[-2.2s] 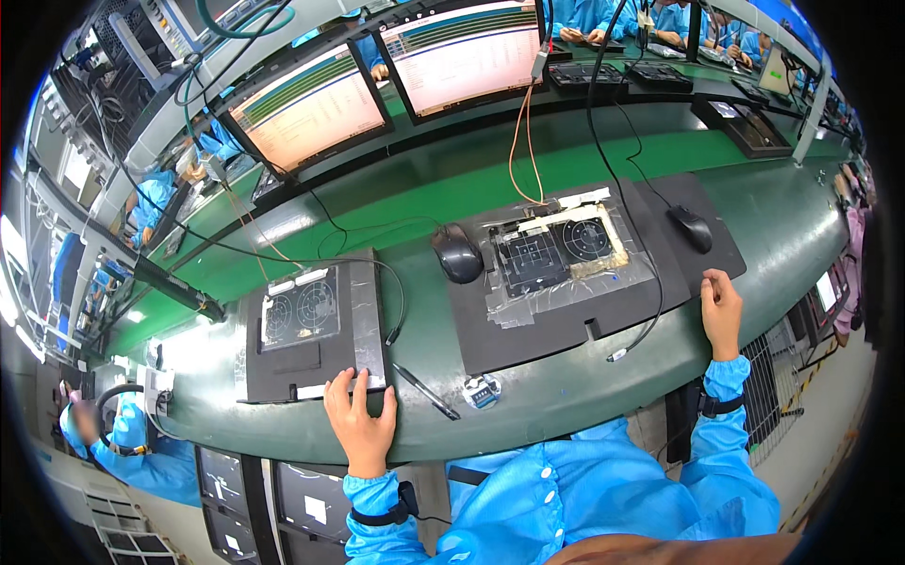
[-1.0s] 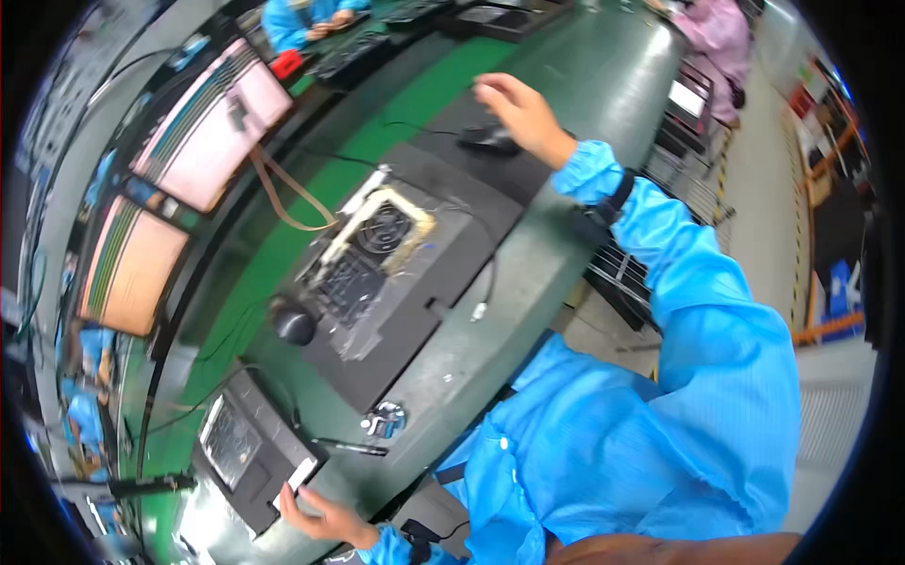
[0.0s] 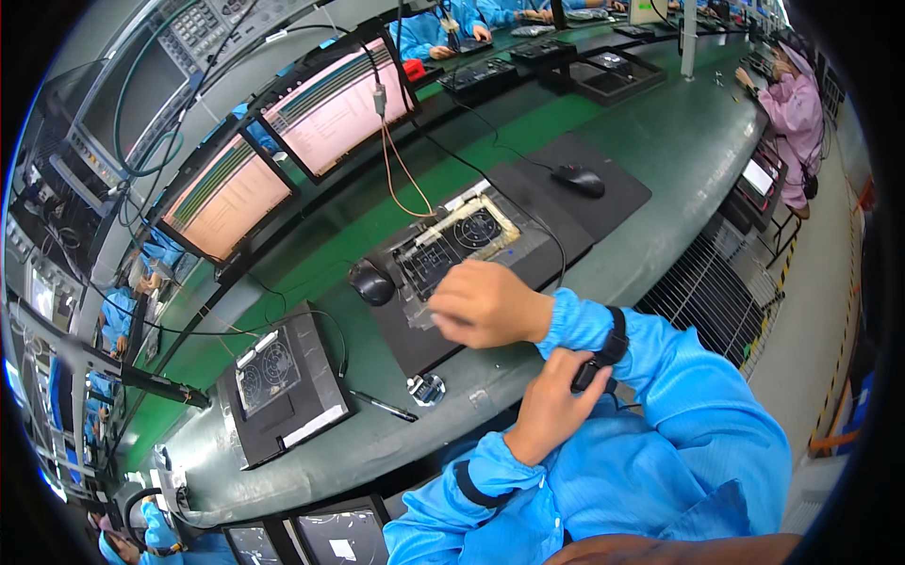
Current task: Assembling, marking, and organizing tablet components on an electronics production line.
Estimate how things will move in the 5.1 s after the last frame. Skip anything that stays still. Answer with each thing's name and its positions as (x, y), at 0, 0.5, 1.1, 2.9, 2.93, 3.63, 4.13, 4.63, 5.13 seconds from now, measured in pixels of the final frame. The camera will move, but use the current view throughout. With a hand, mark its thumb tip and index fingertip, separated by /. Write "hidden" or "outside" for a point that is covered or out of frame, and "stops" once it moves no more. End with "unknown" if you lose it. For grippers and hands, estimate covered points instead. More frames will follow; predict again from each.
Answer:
black foam tray: (615, 76) (615, 76) (592, 75) (655, 152) (654, 151) (656, 158) stops
black tablet: (597, 79) (597, 79) (571, 75) (636, 123) (634, 123) (366, 385) (299, 484) (290, 457) (293, 461)
black tablet: (625, 66) (625, 66) (608, 66) hidden hidden (699, 182) stops
black cable with black plug: (341, 339) (341, 339) (341, 339) (341, 339) (341, 339) (341, 339) (341, 339) (332, 309) (298, 341)
left hand: (606, 374)/(588, 353) (507, 408)/(502, 414) (515, 444)/(511, 430) (527, 401)/(520, 398) (527, 402)/(519, 399) (413, 428)/(418, 379) (312, 512)/(309, 494) (298, 486)/(296, 469) (296, 486)/(290, 471)
right hand: (447, 328)/(445, 316) (608, 139)/(609, 133) (592, 109)/(595, 97) (662, 126)/(665, 131) (660, 123)/(662, 129) (454, 287)/(462, 291) (367, 291)/(368, 260) (365, 348)/(350, 338) (324, 396)/(304, 391)

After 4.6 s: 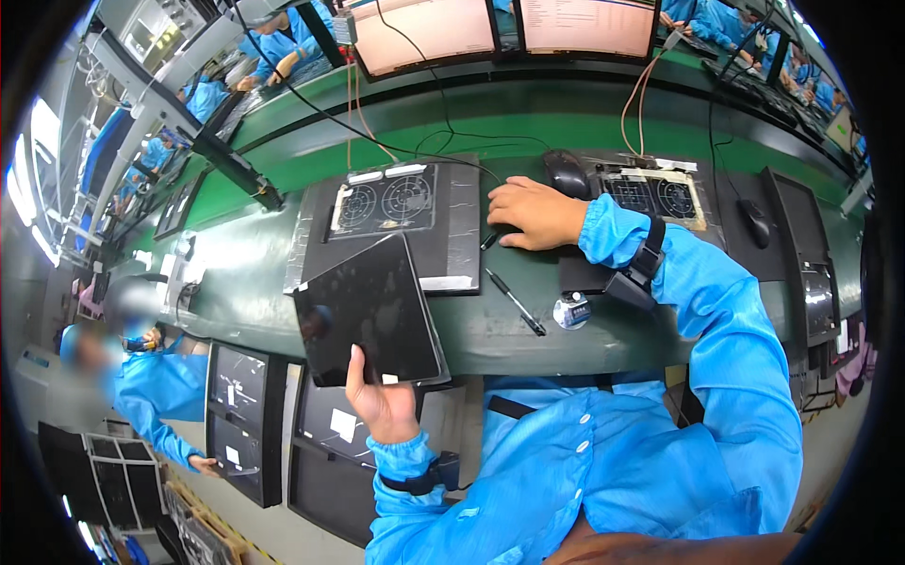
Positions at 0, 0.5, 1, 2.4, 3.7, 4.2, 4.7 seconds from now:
black tablet: (368, 316) (373, 324) (367, 383) (379, 326) (393, 223) (408, 212) (408, 212)
black cable with black plug: (498, 184) (501, 195) (442, 170) (466, 208) (465, 215) (488, 193) (488, 193)
left hand: (351, 351)/(358, 331) (354, 352)/(356, 331) (366, 429)/(349, 402) (358, 343)/(348, 306) (353, 278)/(324, 243) (436, 320)/(444, 327) (449, 304)/(458, 311)
right hand: (504, 240)/(493, 222) (485, 270)/(466, 254) (468, 306)/(428, 321) (449, 301)/(439, 293) (480, 266)/(482, 237) (739, 220)/(751, 194) (736, 227)/(740, 206)

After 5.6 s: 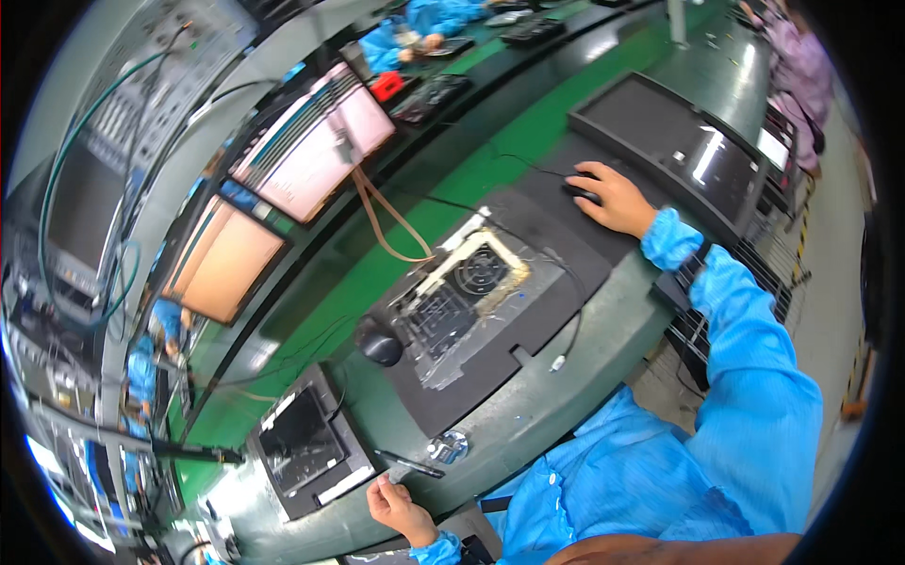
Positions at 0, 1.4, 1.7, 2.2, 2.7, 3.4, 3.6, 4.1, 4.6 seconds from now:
black tablet: (718, 169) (708, 129) (581, 378) (385, 483) (376, 489) (374, 443) (404, 381) (473, 287) (472, 305)
black cable with white plug: (566, 275) (566, 275) (566, 275) (548, 273) (445, 372) (407, 296) (431, 268) (501, 175) (501, 175)
left hand: (376, 480)/(387, 480) (426, 497)/(419, 487) (609, 453)/(565, 397) (387, 549)/(385, 523) (382, 543)/(375, 526) (389, 504)/(378, 477) (439, 454)/(433, 424) (445, 385)/(407, 352) (465, 385)/(414, 342)
right hand: (577, 202)/(568, 181) (669, 33)/(671, 54) (417, 281)/(460, 267) (568, 363)/(563, 356) (450, 470)/(430, 460) (483, 414)/(486, 391) (505, 317)/(477, 311) (534, 236)/(525, 244) (547, 300)/(535, 254)

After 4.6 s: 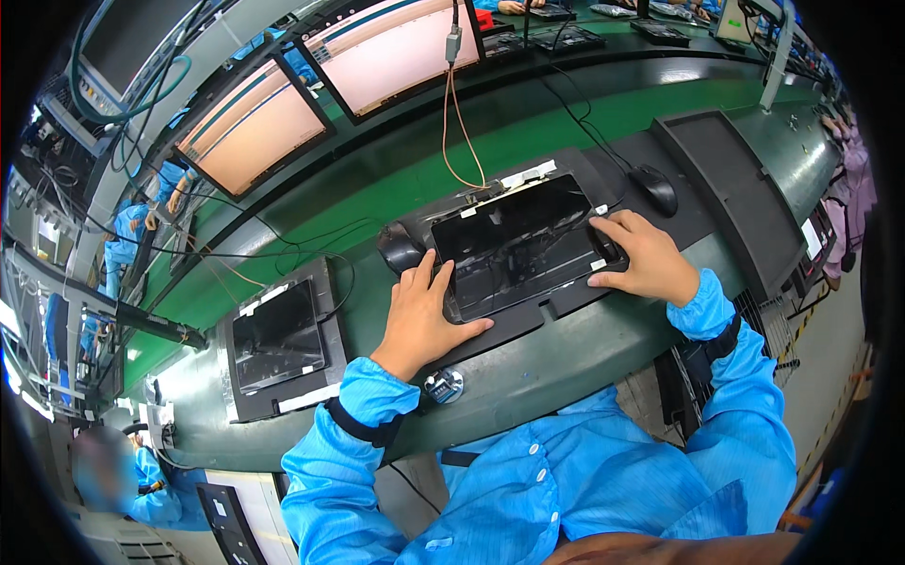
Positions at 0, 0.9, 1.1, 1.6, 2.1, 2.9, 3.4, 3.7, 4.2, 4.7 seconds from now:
left hand: (483, 324)/(448, 263) (455, 316)/(434, 271) (371, 378)/(367, 370) (377, 401)/(383, 422) (380, 404)/(384, 425) (383, 400)/(387, 420) (381, 393)/(384, 414) (382, 390)/(386, 408) stops
right hand: (594, 272)/(599, 225) (587, 270)/(589, 225) (570, 325)/(574, 306) (558, 337)/(561, 336) (558, 341)/(560, 338) (554, 325)/(557, 325) (556, 327)/(559, 326) (553, 338)/(556, 336) (560, 352)/(562, 339) (546, 345)/(554, 345)

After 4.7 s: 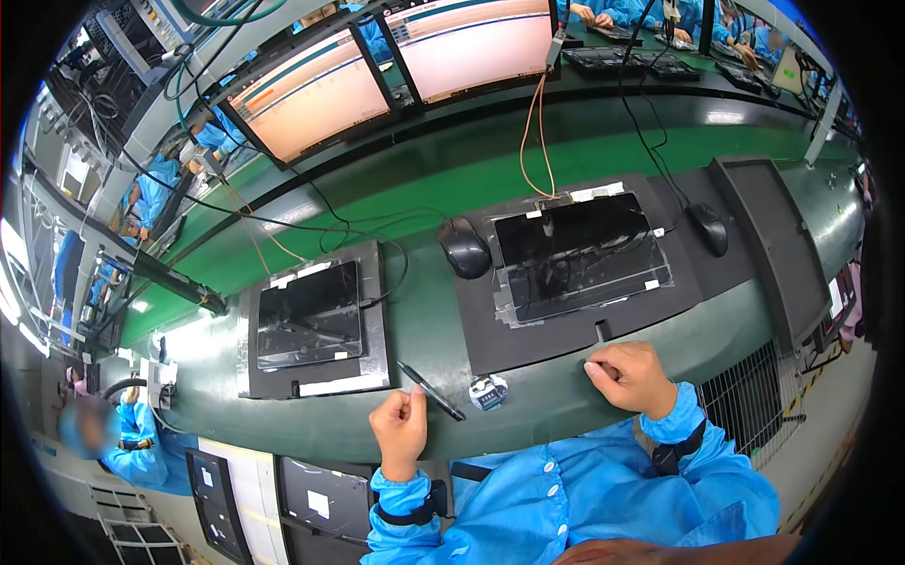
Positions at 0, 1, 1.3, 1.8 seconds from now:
left hand: (419, 387)/(414, 413) (401, 386)/(398, 405) (391, 383)/(387, 406) (389, 381)/(388, 406)
right hand: (591, 365)/(599, 366) (571, 368)/(585, 366) stops

